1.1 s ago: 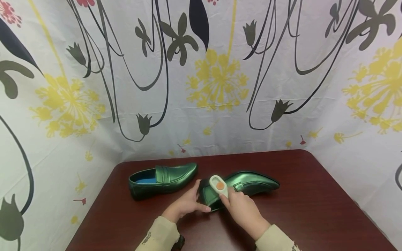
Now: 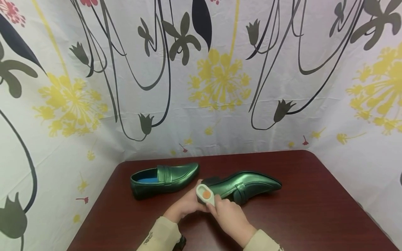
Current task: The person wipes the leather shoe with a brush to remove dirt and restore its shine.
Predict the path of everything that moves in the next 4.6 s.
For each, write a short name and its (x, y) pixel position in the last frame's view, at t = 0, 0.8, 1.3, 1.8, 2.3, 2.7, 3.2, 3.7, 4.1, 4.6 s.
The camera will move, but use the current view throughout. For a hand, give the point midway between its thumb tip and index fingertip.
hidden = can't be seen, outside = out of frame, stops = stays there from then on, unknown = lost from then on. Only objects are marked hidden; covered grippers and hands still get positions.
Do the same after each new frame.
pale green shoe brush with orange button: (207, 196) (211, 194) (215, 191) (221, 188) (229, 184) (233, 181) (237, 180) (245, 178) (254, 177) (266, 179)
shiny green leather loafer: (241, 186) (241, 186) (241, 186) (242, 184) (241, 184) (241, 182) (234, 190) (239, 189) stops
right hand: (216, 204) (220, 202) (223, 198) (229, 196) (237, 193) (241, 192) (245, 190) (252, 187) (260, 186) (273, 190)

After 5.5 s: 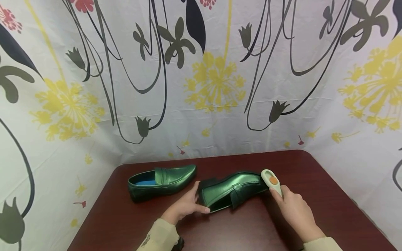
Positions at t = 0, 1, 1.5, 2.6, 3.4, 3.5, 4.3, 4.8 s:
pale green shoe brush with orange button: (274, 183) (281, 187) (279, 185) (273, 180) (264, 178) (262, 177) (251, 177) (245, 177)
right hand: (279, 191) (285, 194) (283, 192) (276, 188) (268, 186) (266, 185) (256, 182) (251, 185)

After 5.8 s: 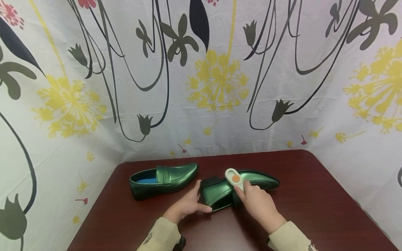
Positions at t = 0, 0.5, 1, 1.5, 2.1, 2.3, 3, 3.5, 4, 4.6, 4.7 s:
pale green shoe brush with orange button: (236, 180) (230, 183) (221, 187) (212, 192) (207, 196) (207, 196) (212, 193) (215, 190) (220, 188) (229, 183) (230, 183)
shiny green leather loafer: (234, 190) (240, 183) stops
right hand: (243, 190) (237, 193) (229, 196) (221, 200) (216, 205) (217, 204) (221, 199) (224, 198) (229, 197) (237, 192) (238, 192)

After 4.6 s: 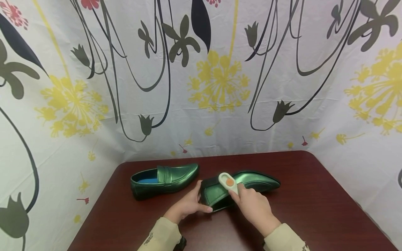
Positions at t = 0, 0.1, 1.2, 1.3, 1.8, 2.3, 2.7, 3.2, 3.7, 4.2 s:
pale green shoe brush with orange button: (230, 183) (231, 183) (238, 182) (239, 181) (244, 180) (249, 180) (256, 180) (269, 182) (275, 185) (281, 187)
shiny green leather loafer: (240, 183) (240, 183) (236, 190) (236, 190) (238, 189) stops
right hand: (238, 193) (239, 192) (247, 191) (248, 191) (252, 188) (257, 188) (264, 188) (276, 190) (282, 193) (287, 195)

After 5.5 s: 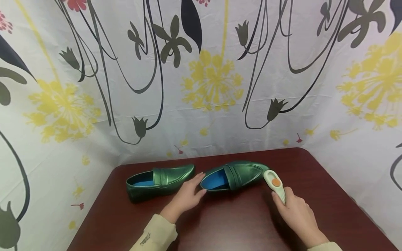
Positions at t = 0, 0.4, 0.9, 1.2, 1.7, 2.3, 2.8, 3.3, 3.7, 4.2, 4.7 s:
pale green shoe brush with orange button: (276, 185) (276, 185) (270, 185) (268, 185) (263, 187) (257, 189) (253, 190) (251, 192) (248, 195) (242, 198) (237, 201)
shiny green leather loafer: (234, 176) (233, 174) (232, 172) (233, 169) (233, 165) stops
left hand: (210, 182) (210, 177) (211, 172) (212, 168) (212, 164) (213, 161) (208, 162) (196, 172) (182, 181) (161, 184) (138, 182)
right hand: (282, 193) (281, 194) (275, 193) (273, 192) (268, 196) (262, 198) (258, 198) (255, 201) (253, 204) (246, 207) (242, 210)

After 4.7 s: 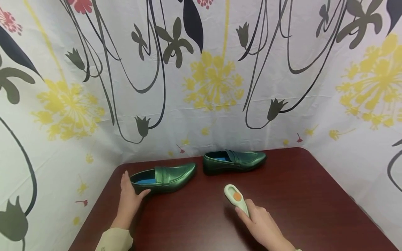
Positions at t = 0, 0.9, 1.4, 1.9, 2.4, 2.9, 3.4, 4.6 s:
pale green shoe brush with orange button: (237, 199) (232, 200) (231, 200) (231, 201) (226, 200) (222, 200) (217, 201) (211, 197)
shiny green leather loafer: (162, 181) (162, 180) (167, 185) (179, 190) (187, 192) (195, 191) (201, 191) (220, 189)
left hand: (140, 180) (143, 183) (147, 183) (159, 185) (168, 182) (175, 181) (183, 182) (197, 180)
right hand: (242, 207) (237, 209) (236, 209) (235, 210) (230, 210) (226, 209) (221, 209) (215, 204)

